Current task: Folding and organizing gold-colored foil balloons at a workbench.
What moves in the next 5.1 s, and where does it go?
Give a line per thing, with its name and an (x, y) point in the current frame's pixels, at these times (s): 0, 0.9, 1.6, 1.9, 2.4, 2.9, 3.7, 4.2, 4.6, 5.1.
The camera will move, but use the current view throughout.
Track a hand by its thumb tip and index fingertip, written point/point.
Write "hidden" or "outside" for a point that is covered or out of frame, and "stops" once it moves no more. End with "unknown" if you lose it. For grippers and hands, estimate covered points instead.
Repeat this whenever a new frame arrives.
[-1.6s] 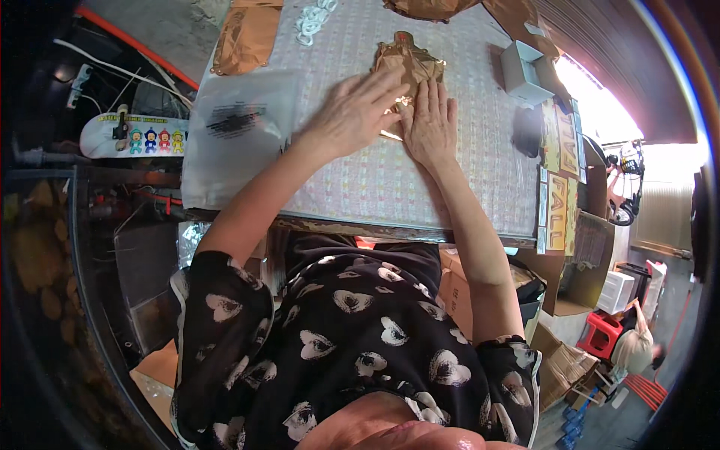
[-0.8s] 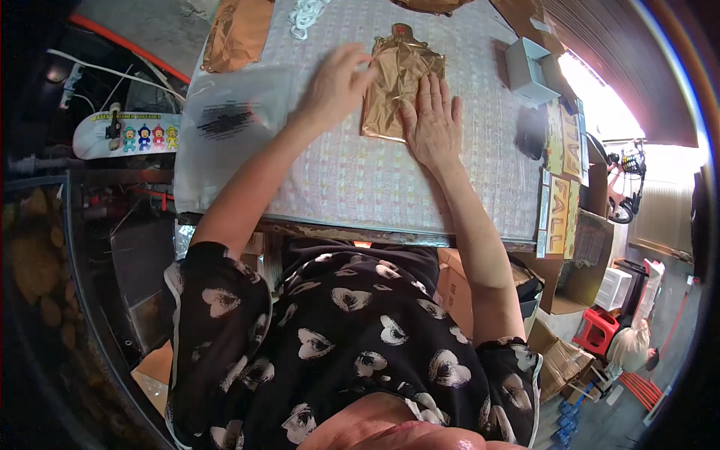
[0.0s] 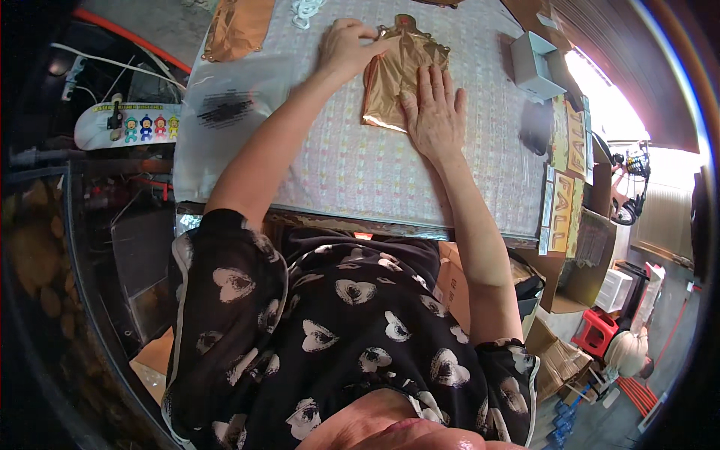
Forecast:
gold foil balloon: (405, 77) (404, 78) (408, 82) (412, 72) (410, 130) (407, 134) (401, 134) (411, 129) (410, 138) (403, 136)
left hand: (386, 48)/(372, 39) (394, 124)/(391, 64) unknown
right hand: (405, 95)/(428, 69) (420, 84)/(433, 59) (431, 57)/(449, 55) (426, 51)/(435, 54) (455, 154)/(448, 139) (444, 131)/(459, 102) (415, 106)/(435, 80) (421, 106)/(445, 79) (433, 104)/(449, 81) (458, 109)/(444, 86)

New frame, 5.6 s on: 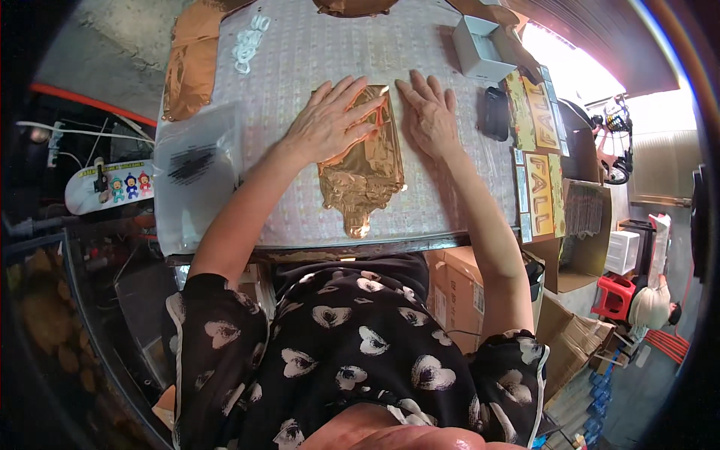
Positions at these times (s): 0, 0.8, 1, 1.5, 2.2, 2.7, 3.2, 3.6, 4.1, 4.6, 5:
gold foil balloon: (362, 155) (366, 154) (367, 151) (368, 142) (370, 141) (368, 138) (361, 140) (364, 138) (367, 138) (367, 139) (361, 145)
right hand: (410, 107)/(400, 79) (355, 121)/(381, 86) (360, 118)/(384, 85) stops

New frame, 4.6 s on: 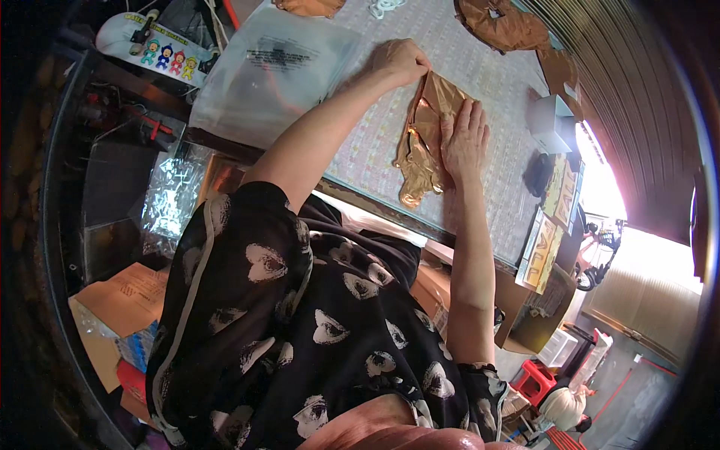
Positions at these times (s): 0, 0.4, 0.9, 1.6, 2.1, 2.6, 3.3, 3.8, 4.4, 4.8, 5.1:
left hand: (423, 69)/(423, 68) (430, 91)/(443, 71) (420, 105)/(434, 81) (420, 75)/(418, 65) (421, 77)/(420, 69) (418, 67)/(417, 66) (423, 69)/(412, 64) (418, 74)/(419, 67) (419, 75)/(417, 67) (415, 66)/(413, 65) (415, 66)/(413, 66)

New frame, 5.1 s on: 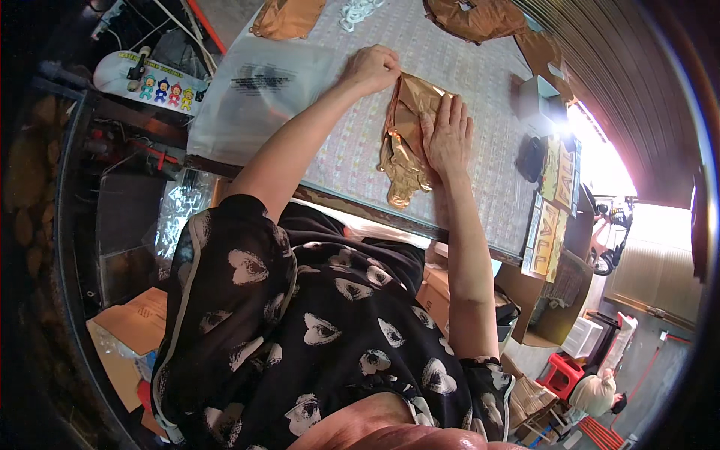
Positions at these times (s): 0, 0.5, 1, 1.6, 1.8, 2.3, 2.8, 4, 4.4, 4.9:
left hand: (395, 71)/(393, 71) (400, 68)/(387, 58) (403, 73)/(391, 74) (407, 75)/(395, 75) (407, 75)/(395, 66) (410, 113)/(420, 84) (412, 117)/(420, 85) (383, 123)/(385, 105) (384, 136)/(388, 100) (383, 125)/(384, 98)

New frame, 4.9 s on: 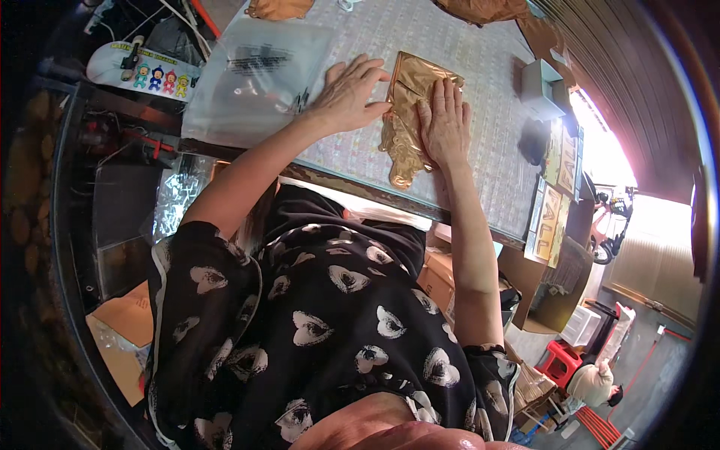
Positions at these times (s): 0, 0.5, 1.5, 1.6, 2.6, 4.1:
left hand: (384, 105)/(384, 78) (385, 102)/(385, 75) (388, 103)/(389, 73) (389, 103)/(391, 72) (388, 114)/(406, 86) (387, 77)/(388, 70)

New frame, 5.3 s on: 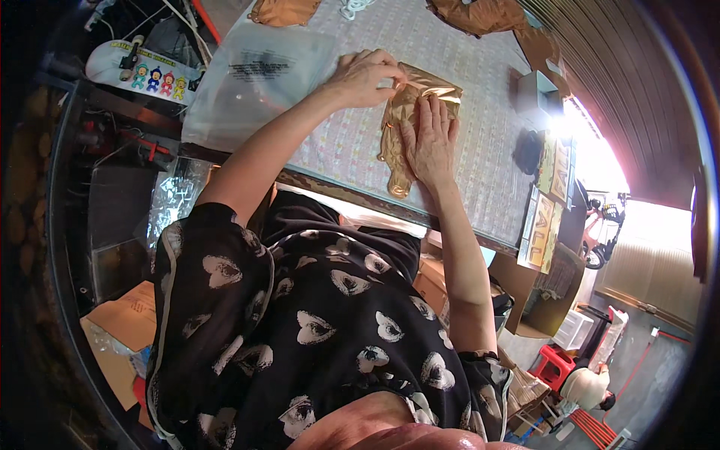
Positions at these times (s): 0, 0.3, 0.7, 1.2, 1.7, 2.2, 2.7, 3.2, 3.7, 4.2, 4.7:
left hand: (390, 90)/(394, 79) (385, 75)/(389, 72) (390, 75)/(393, 73) (400, 98)/(394, 90) (389, 92)/(386, 85) (380, 107)/(376, 97) (393, 100)/(388, 94) (400, 102)/(388, 100) (396, 105)/(388, 99) (396, 100)/(394, 95) (393, 112)/(393, 103)

